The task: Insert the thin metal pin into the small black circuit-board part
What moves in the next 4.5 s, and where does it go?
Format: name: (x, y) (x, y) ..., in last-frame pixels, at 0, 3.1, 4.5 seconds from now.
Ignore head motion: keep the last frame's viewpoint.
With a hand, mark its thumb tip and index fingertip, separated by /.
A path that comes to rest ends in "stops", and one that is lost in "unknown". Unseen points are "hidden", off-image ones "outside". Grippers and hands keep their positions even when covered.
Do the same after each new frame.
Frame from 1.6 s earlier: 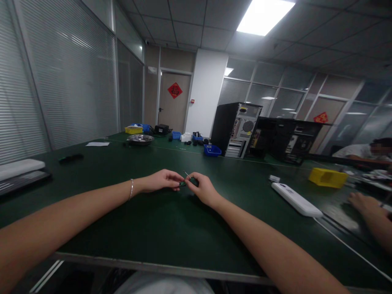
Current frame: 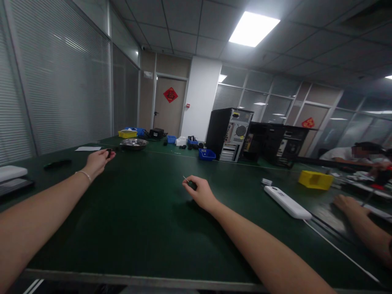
small black circuit-board part: (110, 153) (171, 176) (172, 182)
thin metal pin tool with dark handle: (191, 184) (218, 153) (184, 187)
left hand: (109, 153)/(113, 151) (170, 178)/(174, 174) (172, 185)/(173, 180)
right hand: (184, 185)/(182, 184) (210, 149)/(205, 148) (180, 186)/(177, 192)

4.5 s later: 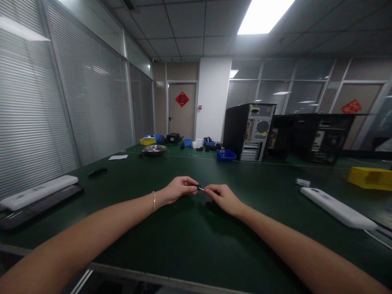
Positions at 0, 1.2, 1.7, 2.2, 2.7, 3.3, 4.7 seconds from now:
right hand: (207, 191)/(203, 197) (208, 194)/(205, 200) (208, 192)/(203, 191) (205, 195)/(202, 195) (207, 191)/(204, 191) (206, 197)/(203, 188) (208, 196)/(201, 191)

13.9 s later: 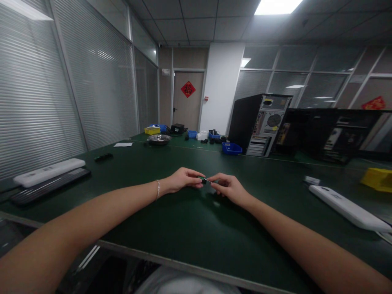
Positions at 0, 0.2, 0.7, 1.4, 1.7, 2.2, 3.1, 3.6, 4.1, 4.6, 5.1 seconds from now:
thin metal pin tool with dark handle: (218, 184) (218, 184) (218, 184) (219, 182) (217, 185) (227, 176) (224, 194) (219, 174) (215, 177) (212, 181) (211, 180)
left hand: (203, 182)/(206, 177) (203, 181)/(206, 177) (202, 181)/(205, 176) (203, 182)/(205, 178) (204, 184)/(207, 180) (203, 179)/(204, 178) (201, 180)/(204, 176) (202, 172)/(204, 171) (204, 179)/(208, 172) (207, 180)/(210, 177) (208, 180)/(211, 177)
right hand: (211, 185)/(208, 182) (211, 186)/(208, 182) (213, 186)/(209, 183) (213, 184)/(210, 182) (212, 187)/(209, 185) (221, 182)/(218, 178) (223, 204)/(217, 198) (212, 177)/(211, 171) (209, 179)/(207, 173) (207, 183)/(202, 176) (206, 181)/(203, 177)

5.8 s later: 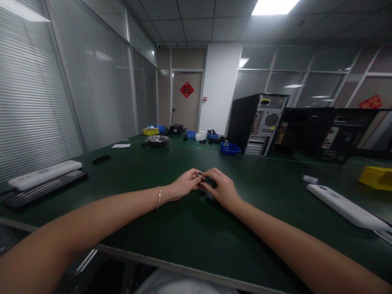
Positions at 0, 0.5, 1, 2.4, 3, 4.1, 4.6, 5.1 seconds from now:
thin metal pin tool with dark handle: (209, 180) (209, 182) (210, 182) (219, 181) (217, 185) stops
left hand: (204, 180)/(205, 176) (204, 179)/(203, 175) (203, 178)/(204, 174) (202, 183)/(205, 178) (200, 184)/(205, 178) (198, 177)/(203, 175) stops
right hand: (203, 184)/(202, 178) (205, 184)/(201, 178) (206, 183)/(201, 175) (214, 183)/(208, 178) (212, 185)/(205, 182) stops

